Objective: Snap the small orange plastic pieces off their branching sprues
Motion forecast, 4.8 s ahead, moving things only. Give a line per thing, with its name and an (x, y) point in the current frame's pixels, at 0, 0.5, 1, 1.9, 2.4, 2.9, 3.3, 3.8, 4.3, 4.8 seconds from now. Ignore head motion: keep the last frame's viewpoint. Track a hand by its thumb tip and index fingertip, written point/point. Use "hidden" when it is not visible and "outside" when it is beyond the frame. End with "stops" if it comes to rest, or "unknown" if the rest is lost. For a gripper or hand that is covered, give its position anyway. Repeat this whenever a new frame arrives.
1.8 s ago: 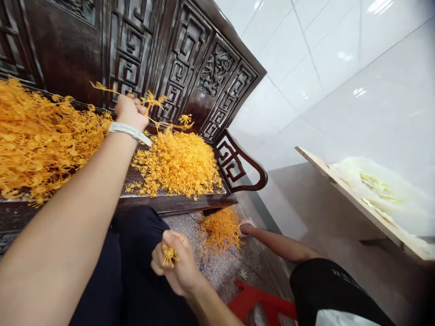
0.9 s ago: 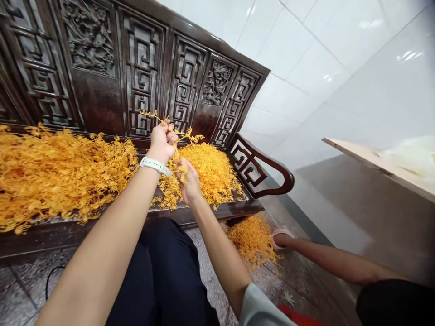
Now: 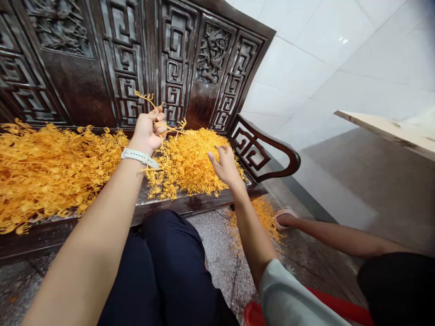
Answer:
orange plastic branching sprue: (158, 118) (176, 122) (168, 128) (174, 117) (144, 132) (147, 128) (149, 125) (158, 126) (151, 118) (166, 122)
left hand: (161, 113)/(158, 107) (183, 129)/(182, 129) (176, 132)/(176, 131) (177, 121)/(178, 125) (155, 134)/(151, 130) unknown
right hand: (209, 150)/(211, 149) (194, 158)/(192, 167) (153, 293)/(151, 296) (213, 132)/(202, 138) (156, 244)/(146, 248) (199, 154)/(180, 161) (175, 178)/(177, 177) (181, 201)/(187, 219) (232, 162)/(222, 176) (181, 162)/(180, 165)

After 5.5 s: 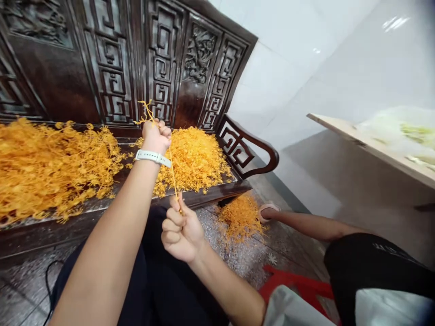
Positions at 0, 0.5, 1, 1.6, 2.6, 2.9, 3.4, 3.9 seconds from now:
orange plastic branching sprue: (154, 122) (169, 130) (193, 154) (223, 185) (220, 182) (218, 182) (212, 194) (213, 191)
right hand: (181, 194)/(181, 212) (191, 224)/(182, 250) (195, 194)/(188, 209) (246, 169)/(238, 182) (219, 157)/(218, 155) (241, 158)/(218, 174) (242, 171)/(231, 182) (237, 175)/(221, 172)

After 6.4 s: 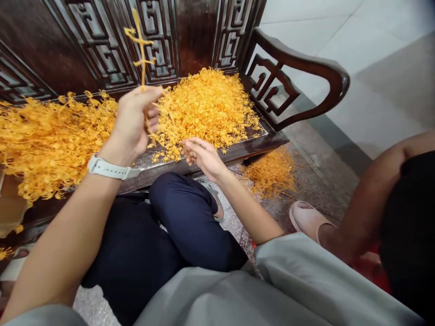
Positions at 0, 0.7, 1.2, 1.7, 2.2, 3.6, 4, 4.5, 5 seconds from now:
orange plastic branching sprue: hidden (208, 157) (219, 171) hidden hidden hidden hidden hidden hidden
orange plastic branching sprue: hidden hidden hidden hidden hidden (163, 80) (152, 103) (184, 95) (194, 82)
right hand: (186, 142)/(184, 143) (200, 149)/(197, 147) (207, 153)/(213, 162) (237, 182)/(234, 182) (221, 129)/(218, 131) (161, 86)/(170, 88) (160, 108)/(166, 105) (184, 94)/(192, 91) (189, 85)/(204, 91)

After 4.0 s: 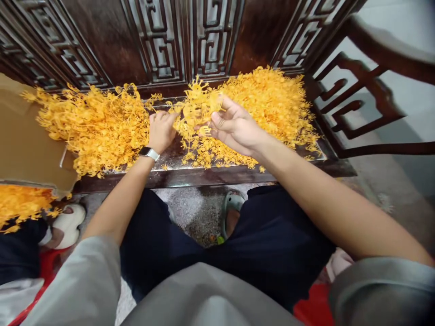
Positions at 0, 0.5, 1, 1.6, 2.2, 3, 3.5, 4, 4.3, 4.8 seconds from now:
orange plastic branching sprue: (200, 109) (242, 106) (264, 92) (204, 123) (219, 75) outside outside (236, 103) (228, 112) (225, 112)
left hand: (173, 129)/(177, 117) (156, 123)/(160, 114) (152, 122)/(152, 111) (157, 133)/(161, 112) (174, 120)/(176, 117) (134, 123)/(133, 117) (173, 113)/(169, 107) (231, 137)/(228, 112) (211, 117)/(206, 118) (202, 117)/(195, 127)
right hand: (208, 116)/(215, 113) (243, 105)/(253, 102) (257, 97)/(271, 105) (217, 112)/(215, 120) (235, 70)/(248, 73) outside unknown

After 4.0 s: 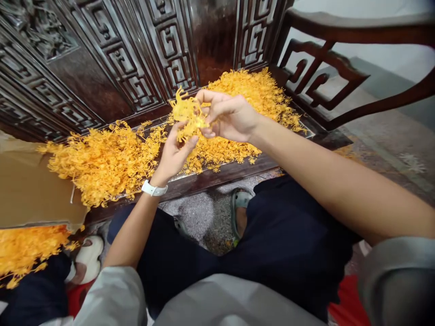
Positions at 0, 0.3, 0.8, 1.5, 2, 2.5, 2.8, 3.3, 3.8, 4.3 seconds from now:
orange plastic branching sprue: (189, 116) (190, 123) (189, 123) (171, 125) (190, 129) (189, 132) (190, 134) (188, 132) (146, 142) (181, 134)
left hand: (197, 143)/(191, 122) (175, 131)/(177, 132) (173, 132)/(171, 142) (163, 130)/(157, 140) (192, 140)/(186, 142) (183, 140)/(183, 145) (180, 142)/(181, 145) (173, 138)/(173, 141) (131, 135)/(133, 139) (176, 135)/(173, 141)
right hand: (205, 123)/(203, 108) (200, 122)/(203, 114) (207, 117)/(210, 115) (231, 100)/(234, 94) (193, 140)/(196, 131) (197, 142)/(205, 136) (199, 140)/(207, 136) (199, 139)/(209, 135) (222, 113)/(229, 119) (194, 126)/(200, 126)

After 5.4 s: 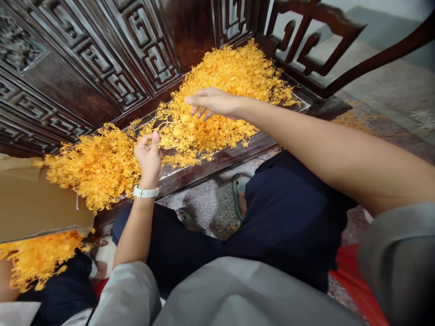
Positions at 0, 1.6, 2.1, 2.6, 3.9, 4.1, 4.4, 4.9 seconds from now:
orange plastic branching sprue: (165, 125) (143, 93) (130, 89) (117, 86) (157, 89) (139, 107) (126, 100) (147, 89)
right hand: (181, 105)/(189, 109) (142, 137)/(140, 142) unknown

